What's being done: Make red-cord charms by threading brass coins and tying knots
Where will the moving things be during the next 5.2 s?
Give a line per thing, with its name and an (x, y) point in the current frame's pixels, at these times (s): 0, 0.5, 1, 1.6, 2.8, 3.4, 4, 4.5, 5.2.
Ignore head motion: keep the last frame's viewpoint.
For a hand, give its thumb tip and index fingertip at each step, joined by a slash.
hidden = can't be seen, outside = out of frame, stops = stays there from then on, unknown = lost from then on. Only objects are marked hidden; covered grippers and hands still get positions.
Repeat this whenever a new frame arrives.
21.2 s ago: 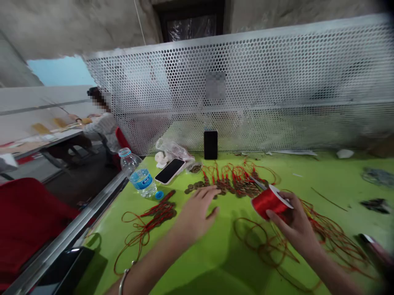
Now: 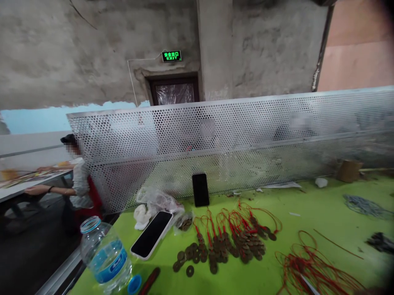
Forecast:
length of red cord: hidden hidden outside (249, 267) (234, 288) (269, 269) (269, 246) (286, 231) (344, 238)

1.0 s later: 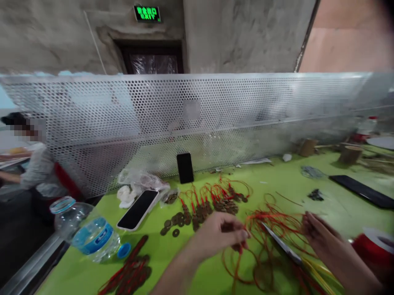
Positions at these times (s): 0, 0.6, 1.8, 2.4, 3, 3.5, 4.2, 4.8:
length of red cord: (259, 238) (223, 223) (209, 237) (237, 219) (238, 204) (253, 191) (292, 191) (284, 194)
left hand: (255, 240)/(248, 243) (205, 227)/(204, 231) (219, 235)/(219, 238) (241, 238)/(235, 245) (228, 214)/(237, 232) (193, 214)/(187, 245) (158, 199)/(143, 197) (159, 199)/(142, 195)
right hand: (316, 223)/(312, 218) (294, 222)/(292, 219) (217, 224)/(226, 236) (257, 193)/(263, 205) (269, 185)/(273, 196) (333, 159)/(342, 179) (301, 167)/(300, 175) (293, 168)/(293, 178)

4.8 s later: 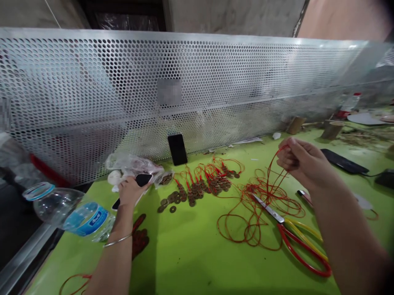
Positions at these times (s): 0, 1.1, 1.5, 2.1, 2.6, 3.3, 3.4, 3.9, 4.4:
length of red cord: (274, 166) (273, 170) (256, 200) outside (231, 292) (215, 251) (214, 250) (240, 240) (232, 222)
left hand: (151, 183)/(133, 180) (150, 181)/(135, 179) (230, 195)/(232, 184) outside (227, 289)/(225, 292) (189, 265)/(190, 262) (182, 272)/(181, 273) (183, 283)/(179, 291) outside
right hand: (285, 140)/(283, 150) (281, 153)/(284, 168) (254, 193)/(260, 200) outside (224, 276)/(228, 277) (242, 245)/(238, 242) (246, 244)/(240, 240) (312, 202)/(293, 201) (301, 172)/(297, 174)

